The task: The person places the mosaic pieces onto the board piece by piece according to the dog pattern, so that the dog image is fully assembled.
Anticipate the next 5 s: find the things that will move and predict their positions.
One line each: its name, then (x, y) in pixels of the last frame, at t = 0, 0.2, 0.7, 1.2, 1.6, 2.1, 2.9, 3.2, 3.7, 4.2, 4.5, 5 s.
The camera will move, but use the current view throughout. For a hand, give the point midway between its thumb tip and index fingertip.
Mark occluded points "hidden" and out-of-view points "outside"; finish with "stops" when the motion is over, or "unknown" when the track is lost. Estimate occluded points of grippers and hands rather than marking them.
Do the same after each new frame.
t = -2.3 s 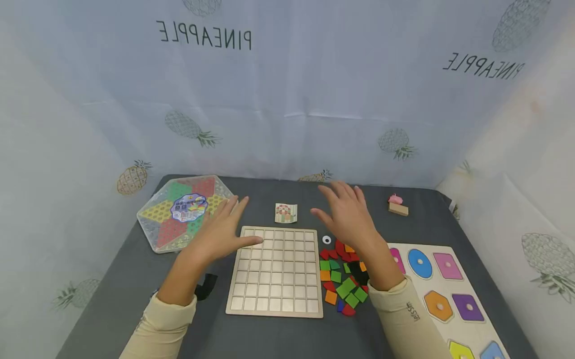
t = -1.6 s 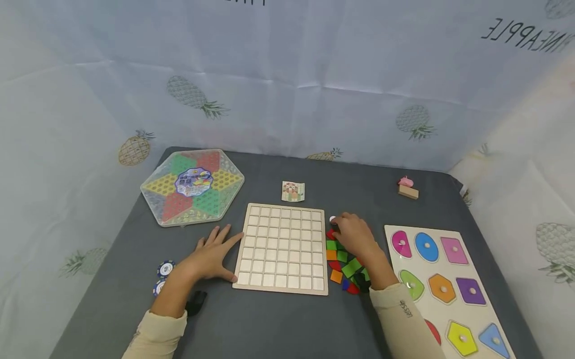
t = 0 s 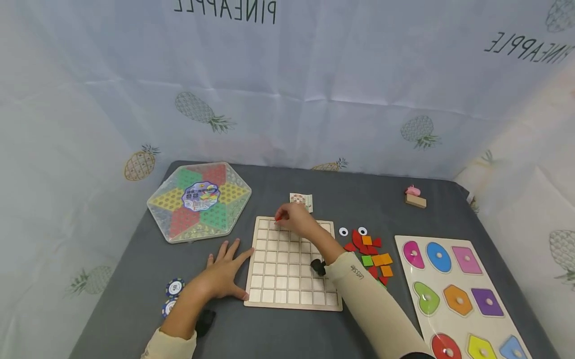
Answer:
orange square tile: (367, 240) (367, 240) (367, 240) (367, 240) (367, 240) (367, 240) (367, 239) (319, 223) (287, 222) stops
right hand: (275, 224) (273, 223) (270, 224) (270, 227) (276, 223) (349, 225) (367, 238) (321, 224) (285, 221) (287, 229) (333, 225) (353, 235)

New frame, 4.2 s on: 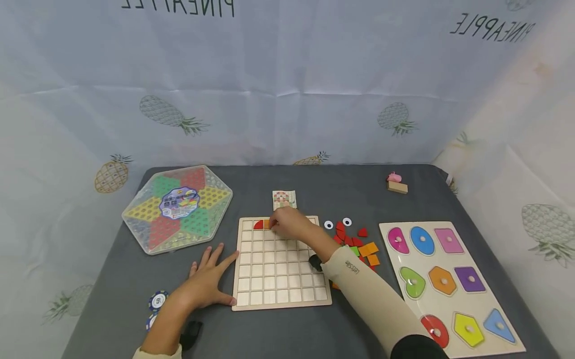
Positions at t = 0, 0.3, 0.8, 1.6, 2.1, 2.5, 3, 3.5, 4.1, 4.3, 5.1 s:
red quarter-circle tile: (340, 226) (339, 225) (339, 223) (284, 222) (279, 224) stops
red quarter-circle tile: hidden hidden hidden hidden hidden hidden hidden (334, 235) (258, 234) (248, 233) (246, 237)
right hand: (271, 229) (317, 220) (338, 229) (283, 223) (276, 225) (279, 227) (330, 235) (334, 245) (259, 233) (247, 234) (247, 239)

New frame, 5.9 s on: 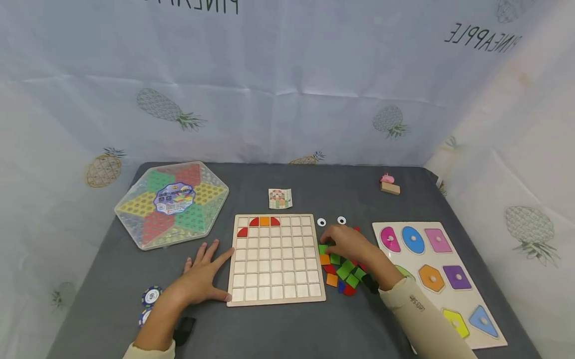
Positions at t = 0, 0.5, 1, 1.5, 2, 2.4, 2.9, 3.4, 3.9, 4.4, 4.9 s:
green square tile: (323, 249) (303, 234) (244, 241) stops
red quarter-circle tile: (357, 232) (357, 232) (357, 232) (357, 232) (357, 232) (355, 229) (354, 231) (303, 229) (238, 249) stops
right hand: (323, 251) (303, 238) (240, 239) (239, 245) (277, 232) (352, 231) (356, 237) (303, 230) (237, 249) (237, 254) (237, 255)

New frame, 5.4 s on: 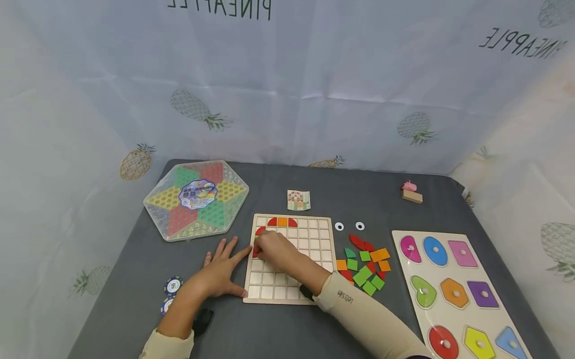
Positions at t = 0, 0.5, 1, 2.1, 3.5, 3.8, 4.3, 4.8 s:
round eye tile: (339, 226) (339, 226) (339, 226) (270, 231) stops
round eye tile: (360, 225) (360, 225) (360, 225) (360, 225) (358, 226) (321, 223) (292, 232) (292, 232)
right hand: (256, 256) (271, 247) (338, 228) (270, 233) (358, 226) (320, 226) (290, 235) (291, 234)

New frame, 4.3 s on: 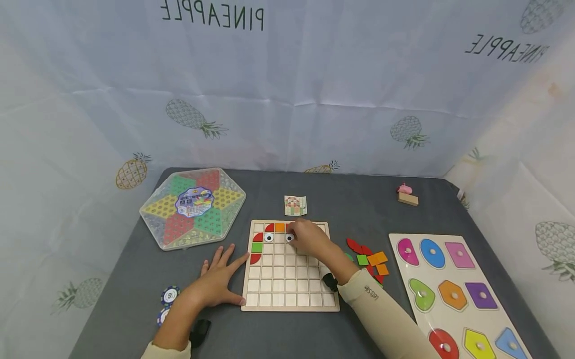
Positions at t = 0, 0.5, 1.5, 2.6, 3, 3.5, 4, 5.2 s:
red triangle tile: hidden hidden hidden hidden hidden (375, 278) (295, 233) (278, 238)
right hand: (287, 241) (289, 239) (364, 261) (376, 291) (376, 291) (376, 289) (294, 237) (274, 241)

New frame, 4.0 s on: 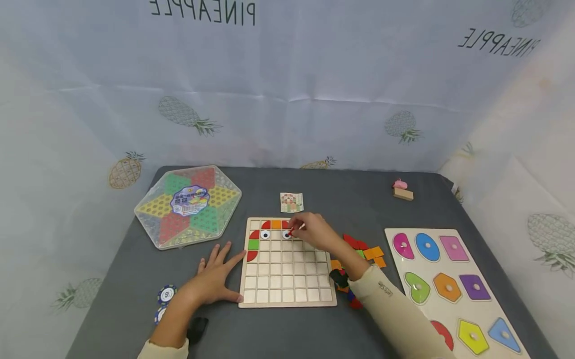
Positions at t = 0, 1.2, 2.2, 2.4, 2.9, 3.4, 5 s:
red triangle tile: (291, 230) (275, 236) stops
red curved tile: (349, 240) (349, 240) (348, 240) (347, 239) (344, 240) (308, 242) (287, 243)
right hand: (290, 234) (271, 238) (341, 236) (352, 244) (350, 245) (319, 234) (285, 243)

